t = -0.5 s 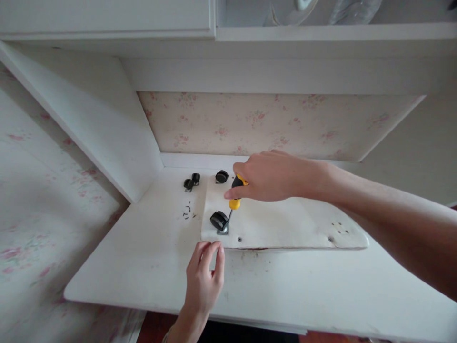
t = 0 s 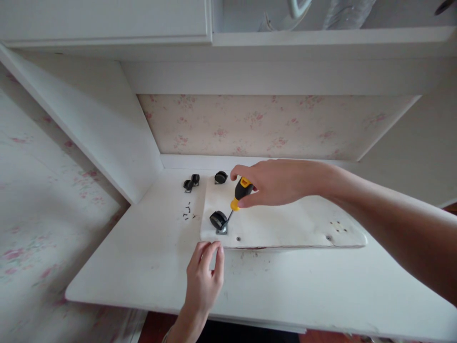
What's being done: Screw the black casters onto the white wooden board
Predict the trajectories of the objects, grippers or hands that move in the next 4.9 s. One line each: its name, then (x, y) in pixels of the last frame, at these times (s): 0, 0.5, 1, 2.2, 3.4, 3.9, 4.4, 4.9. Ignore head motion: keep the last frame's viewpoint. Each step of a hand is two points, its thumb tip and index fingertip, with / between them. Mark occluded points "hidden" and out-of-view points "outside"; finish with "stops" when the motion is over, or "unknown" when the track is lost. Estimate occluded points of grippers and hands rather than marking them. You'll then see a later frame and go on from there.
yellow and black screwdriver: (237, 201) (237, 203) (245, 195) (317, 225) (369, 201) (349, 200) (349, 215) (355, 226)
black caster wheel: (188, 186) (188, 186) (188, 186) (190, 182) (187, 176) (183, 171) (232, 162) (314, 186)
left hand: (219, 252)/(222, 245) (220, 251)/(222, 245) (218, 250)/(220, 246) (192, 189)/(189, 193) (190, 181)/(184, 185) (183, 177)/(179, 180) (227, 177)/(223, 186) (305, 194)/(305, 198)
right hand: (236, 201)/(238, 185) (237, 203)/(238, 187) (245, 183)/(262, 184) (338, 233)/(336, 233) (371, 210)/(362, 214) (350, 210)/(347, 214) (353, 226)/(346, 230) (371, 241)/(358, 245)

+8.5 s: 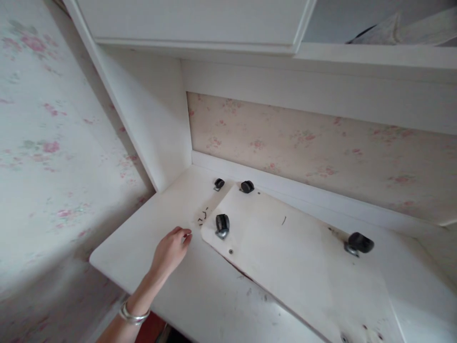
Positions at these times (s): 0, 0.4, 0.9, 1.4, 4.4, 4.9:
small dark screw: hidden hidden hidden hidden (282, 250) (328, 259)
left hand: (189, 235)/(191, 234) (192, 219)/(194, 224) (199, 218)/(200, 224) (200, 218)/(199, 225) (276, 258)/(274, 245) (332, 274)/(319, 251)

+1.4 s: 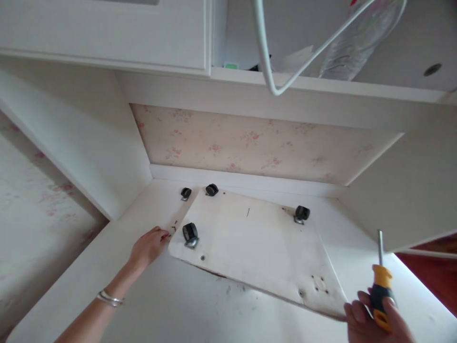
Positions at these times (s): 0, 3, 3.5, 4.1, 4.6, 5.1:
yellow and black screwdriver: (382, 280) hidden hidden (367, 272) (358, 227) (347, 216)
small dark screw: hidden (242, 241) (277, 235) (302, 222) (315, 219) (315, 216)
left hand: (168, 235)/(169, 243) (236, 250)/(236, 238) (279, 247)/(271, 232) (289, 253)/(286, 250) (292, 259)/(296, 261) (292, 219)/(291, 225)

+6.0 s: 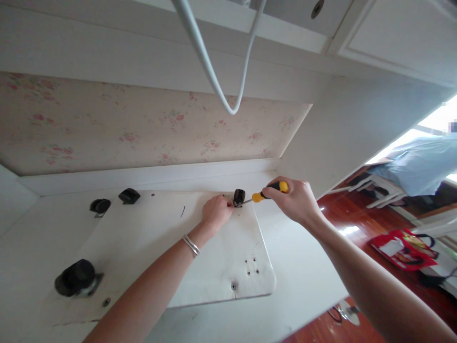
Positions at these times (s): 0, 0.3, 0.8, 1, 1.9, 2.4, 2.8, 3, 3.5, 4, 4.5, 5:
yellow and black screwdriver: (263, 194) (262, 195) (258, 190) (252, 188) (243, 184) (243, 187) (244, 189) (244, 191) stops
right hand: (266, 189)/(266, 192) (266, 189)/(266, 192) (259, 184)/(261, 188) (252, 179)/(262, 186) (237, 170)/(246, 163) (241, 178)/(244, 172) (238, 179)/(246, 171) (240, 178)/(240, 171) (244, 187)/(239, 181) (236, 180)/(245, 173) (237, 184)/(233, 173) (239, 184)/(248, 174)

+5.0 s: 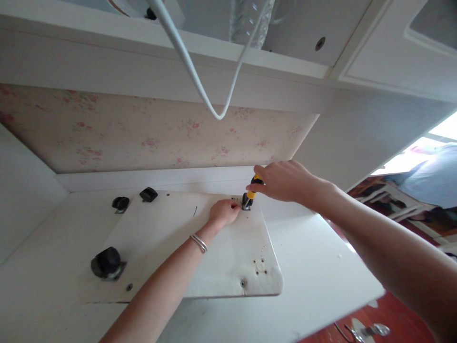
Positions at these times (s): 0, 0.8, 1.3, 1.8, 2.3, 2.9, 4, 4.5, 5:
yellow and black screwdriver: (251, 192) (250, 194) (250, 198) (252, 196) (252, 196) (251, 196) hidden hidden (288, 254)
left hand: (239, 207)/(240, 211) (239, 208)/(239, 212) (239, 210)/(240, 216) (235, 208)/(236, 214) (235, 208)/(236, 214) (234, 208)/(235, 214) outside (74, 264)/(85, 262) (102, 247)/(104, 253)
right hand: (251, 187)/(258, 178) (250, 189)/(247, 179) (255, 193)/(255, 188) (244, 188)/(267, 188) (254, 192)/(254, 183) (243, 184)/(264, 185) unknown

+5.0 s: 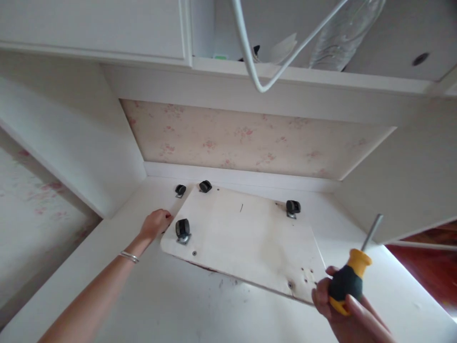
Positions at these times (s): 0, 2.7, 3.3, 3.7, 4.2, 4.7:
yellow and black screwdriver: (357, 264) hidden (336, 262) (337, 232) (338, 203) (330, 200)
small dark screw: hidden (244, 233) (272, 239) (287, 227) (303, 213) (302, 213)
left hand: (174, 218)/(173, 223) (241, 238)/(239, 228) (240, 243)/(239, 234) (238, 246)/(236, 242) stops

